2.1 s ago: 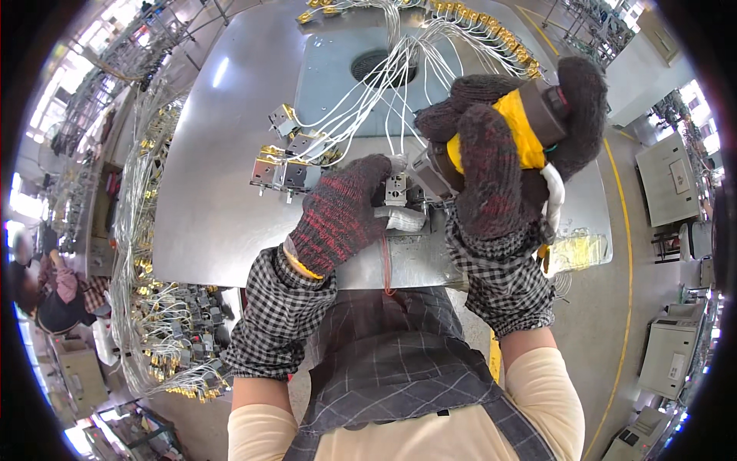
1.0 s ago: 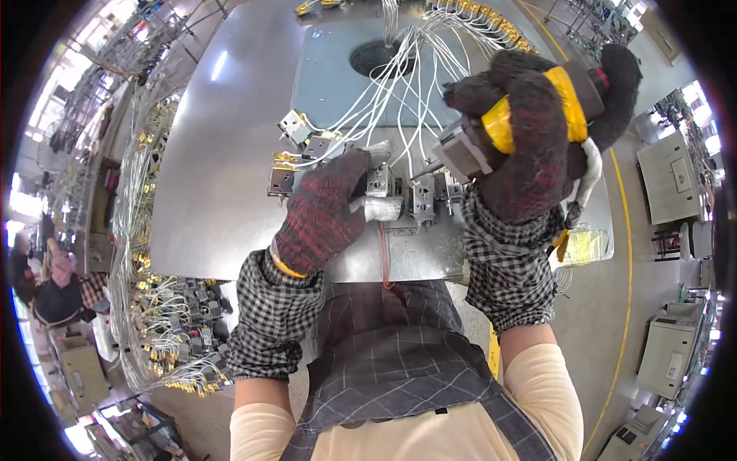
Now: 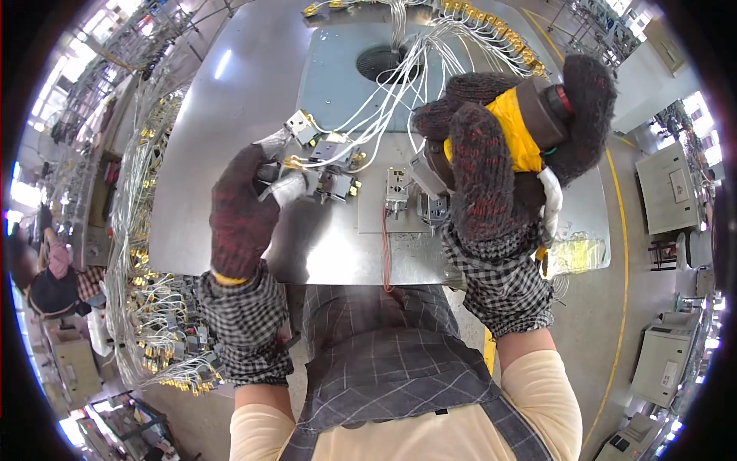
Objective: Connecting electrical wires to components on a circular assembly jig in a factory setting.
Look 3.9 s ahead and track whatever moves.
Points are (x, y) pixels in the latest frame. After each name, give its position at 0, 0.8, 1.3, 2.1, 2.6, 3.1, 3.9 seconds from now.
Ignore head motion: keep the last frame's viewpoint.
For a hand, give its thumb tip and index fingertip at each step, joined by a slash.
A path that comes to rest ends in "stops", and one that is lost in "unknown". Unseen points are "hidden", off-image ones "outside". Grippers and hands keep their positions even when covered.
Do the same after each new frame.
electric screwdriver with yellow tape: (495, 134) (573, 136) (517, 131) (502, 139) (503, 134) (523, 134) (500, 144)
metal thermostat with white lead: (272, 173) (433, 193) (403, 186) stops
metal thermostat with white lead: (330, 152) (330, 152) (330, 152) (335, 149) (343, 143) (392, 179) (402, 190)
left hand: (307, 178)/(285, 137) (433, 223)/(424, 163) (411, 219)/(400, 163) (338, 176)/(338, 129) (314, 140)/(339, 128) (400, 209)/(389, 151) (394, 213)/(400, 167)
right hand: (510, 119)/(578, 52) (581, 118)/(595, 89) (568, 125)/(590, 62) (491, 123)/(582, 58) (492, 123)/(591, 64) (581, 130)/(601, 71) (566, 147)/(551, 69)

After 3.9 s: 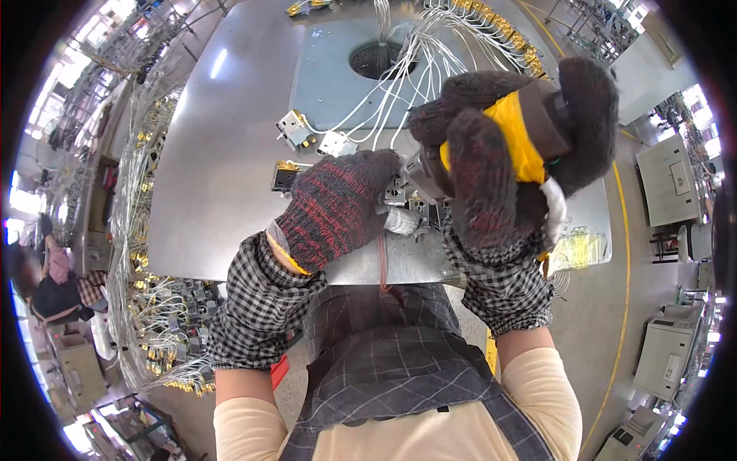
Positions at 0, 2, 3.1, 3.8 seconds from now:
electric screwdriver with yellow tape: (493, 141) (529, 123) (488, 137) (518, 126)
metal thermostat with white lead: (395, 190) (410, 191) (410, 191) hidden
metal thermostat with white lead: hidden (372, 185) (415, 203) (415, 203)
metal thermostat with white lead: (286, 176) (286, 176) (331, 182) (366, 199)
left hand: (389, 212)/(394, 165) (396, 213)/(375, 162) (329, 203)/(332, 166) (385, 223)/(357, 151)
right hand: (562, 143)/(544, 61) (554, 106)/(607, 64) (484, 111)/(552, 44) (510, 103)/(583, 38)

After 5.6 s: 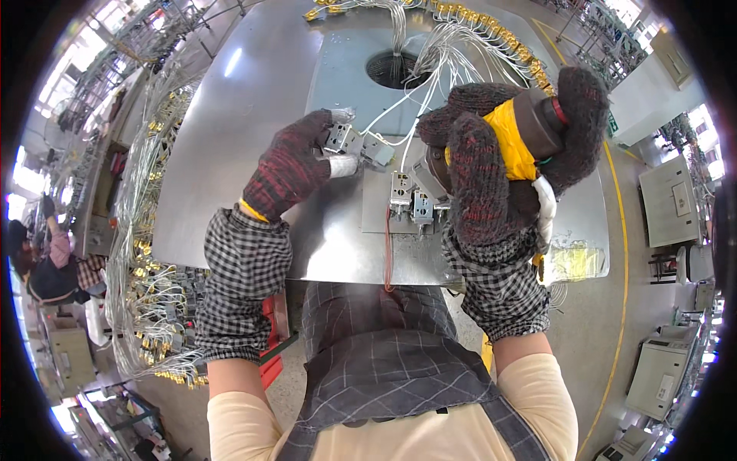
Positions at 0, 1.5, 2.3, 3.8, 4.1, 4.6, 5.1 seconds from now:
electric screwdriver with yellow tape: (495, 145) (503, 140) (493, 146) (519, 144) (518, 149) (487, 153) (463, 197)
metal thermostat with white lead: (337, 136) (402, 188) (429, 205) stops
metal thermostat with white lead: (377, 150) (377, 150) (362, 184) (399, 189) (406, 196) hidden hidden
left hand: (351, 165)/(347, 121) (410, 222)/(390, 167) (355, 211)/(355, 159) (408, 220)/(402, 166) (413, 225)/(402, 173) (365, 134)/(369, 90) (379, 26)/(389, 14)
right hand: (455, 126)/(562, 65) (552, 127)/(583, 66) (469, 126)/(427, 108) (546, 127)/(610, 86) (537, 135)/(610, 96) (438, 139)/(513, 79) (419, 175)/(467, 114)

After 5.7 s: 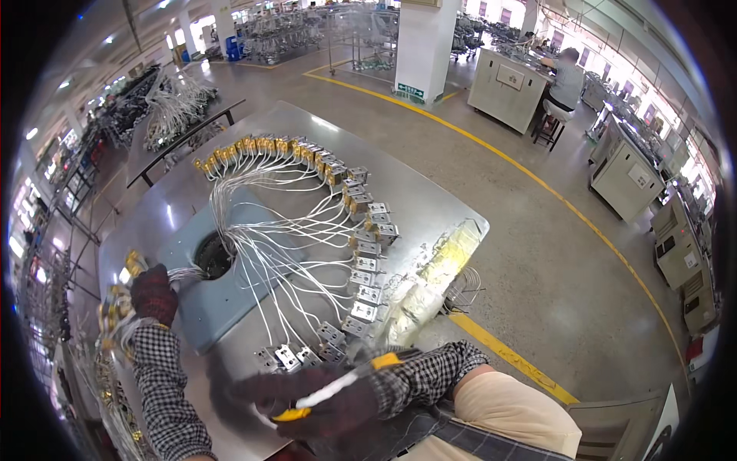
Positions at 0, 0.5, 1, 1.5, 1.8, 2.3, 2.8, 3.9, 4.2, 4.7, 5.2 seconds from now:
electric screwdriver with yellow tape: (294, 403) (370, 309) (355, 228) (268, 255) (266, 263) (269, 265) (286, 269) (269, 303) (262, 314) (266, 291) (282, 293)
bunch of thermostats with white leads: (124, 302) (226, 383) (227, 370) (167, 379) stops
metal thermostat with white lead: hidden hidden hidden hidden hidden hidden (263, 360) (289, 347) stops
metal thermostat with white lead: hidden hidden hidden hidden hidden hidden hidden hidden (196, 410) (243, 383) (249, 371)
left hand: (164, 284)/(159, 279) (190, 265)/(187, 251) (215, 252)/(203, 245) (269, 388)/(266, 383) (271, 396)/(265, 386) (278, 387)/(268, 366) (281, 364)/(257, 336) (265, 387)/(255, 371) (236, 401)/(204, 352) (294, 367)/(253, 332) (303, 367)/(260, 338)
right hand: (291, 429)/(254, 391) (352, 322)/(330, 287) (337, 194)/(348, 141) (240, 249)/(243, 188) (237, 252)/(241, 192) (241, 257)/(246, 197) (271, 261)/(295, 167) (265, 300)/(275, 219) (245, 299)/(251, 218) (249, 279)/(259, 185) (271, 285)/(299, 177)

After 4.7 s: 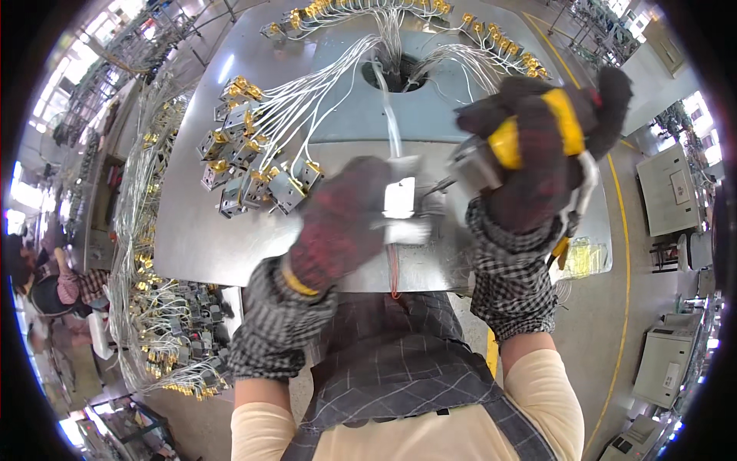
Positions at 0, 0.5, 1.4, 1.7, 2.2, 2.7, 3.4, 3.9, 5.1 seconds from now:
electric screwdriver with yellow tape: (527, 136) (526, 153) (519, 147) (520, 141) (535, 144) (552, 144) (530, 151) (520, 152) (508, 155)
metal thermostat with white lead: (398, 197) (406, 192) (449, 197) (449, 197) (449, 197) (449, 197) (449, 197) (449, 197) hidden
metal thermostat with white lead: (306, 175) (306, 175) (336, 156) (347, 149) (418, 197) (429, 184) (406, 194) stops
left hand: (413, 226)/(411, 161) (421, 233)/(398, 173) (306, 194)/(308, 186) (364, 203)/(356, 161) (431, 229)/(420, 166) (434, 215)/(423, 158) (404, 215)/(401, 168) (405, 221)/(399, 172) (267, 205)/(283, 167)
right hand: (544, 112)/(601, 67) (552, 137)/(612, 94) (527, 128)/(571, 95) (520, 120)/(544, 89) (553, 114)/(553, 81) (576, 110)/(637, 103) (548, 105)/(625, 88) (562, 134)/(586, 73) (471, 133)/(580, 86)

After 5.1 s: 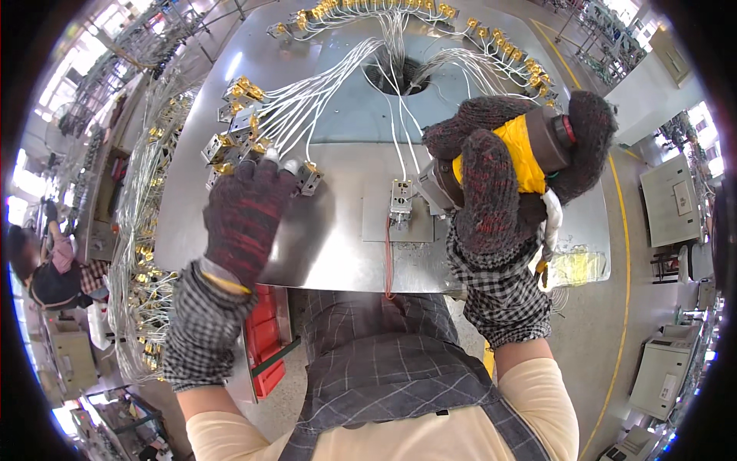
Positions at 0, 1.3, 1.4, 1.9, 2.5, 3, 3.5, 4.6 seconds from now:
electric screwdriver with yellow tape: (502, 159) (502, 157) (500, 157) (495, 148) (496, 149) (536, 148) (521, 156) (508, 153)
metal thermostat with white lead: (306, 179) (306, 179) (306, 179) (306, 179) (334, 232) (402, 215) (402, 198) (410, 196)
metal thermostat with white lead: hidden hidden hidden hidden (331, 169) (331, 169) (331, 169) (352, 174)
left hand: (268, 201)/(285, 165) (392, 213)/(373, 156) (320, 196)/(287, 147) (333, 223)/(319, 186) (362, 259)/(360, 206) (418, 251)/(404, 181) (428, 235)/(397, 178) (345, 166)/(335, 122)
right hand: (466, 137)/(578, 90) (468, 153)/(572, 96) (466, 159)/(577, 94) (522, 141)/(564, 86) (473, 134)/(566, 82) (538, 129)/(610, 85) (572, 158)/(617, 107) (484, 134)/(564, 81)

